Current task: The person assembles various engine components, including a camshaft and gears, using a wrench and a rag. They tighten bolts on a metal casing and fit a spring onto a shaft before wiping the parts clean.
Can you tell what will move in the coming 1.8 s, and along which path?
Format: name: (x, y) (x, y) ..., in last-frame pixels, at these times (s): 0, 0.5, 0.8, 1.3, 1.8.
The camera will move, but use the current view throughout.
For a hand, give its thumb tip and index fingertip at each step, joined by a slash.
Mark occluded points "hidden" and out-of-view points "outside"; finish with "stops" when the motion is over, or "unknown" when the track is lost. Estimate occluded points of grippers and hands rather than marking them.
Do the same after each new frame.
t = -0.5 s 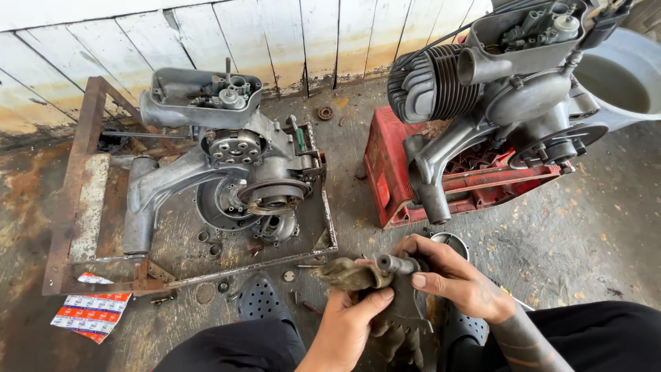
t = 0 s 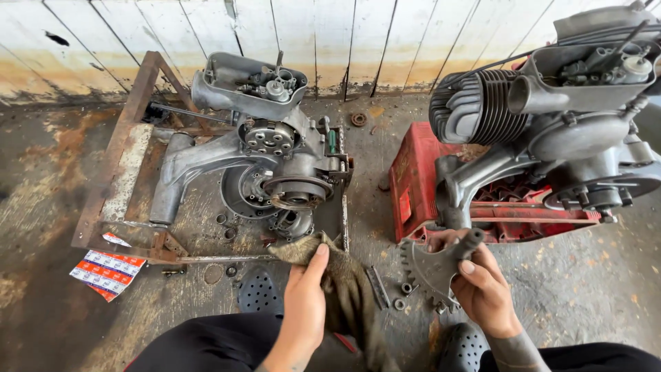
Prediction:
dirty olive rag: (346, 295) (345, 283) (364, 275) (340, 260) (389, 309)
metal sector gear with shaft: (442, 266) (487, 264) (548, 284) (571, 285) (479, 271)
left hand: (319, 253)/(334, 251) (313, 222)/(314, 214) (324, 225)/(309, 216) (304, 215)/(305, 210) (372, 312)/(374, 305)
right hand: (463, 270)/(446, 243) (510, 275)/(499, 246) (575, 297)/(559, 268) (598, 297)/(582, 276) (500, 274)/(498, 260)

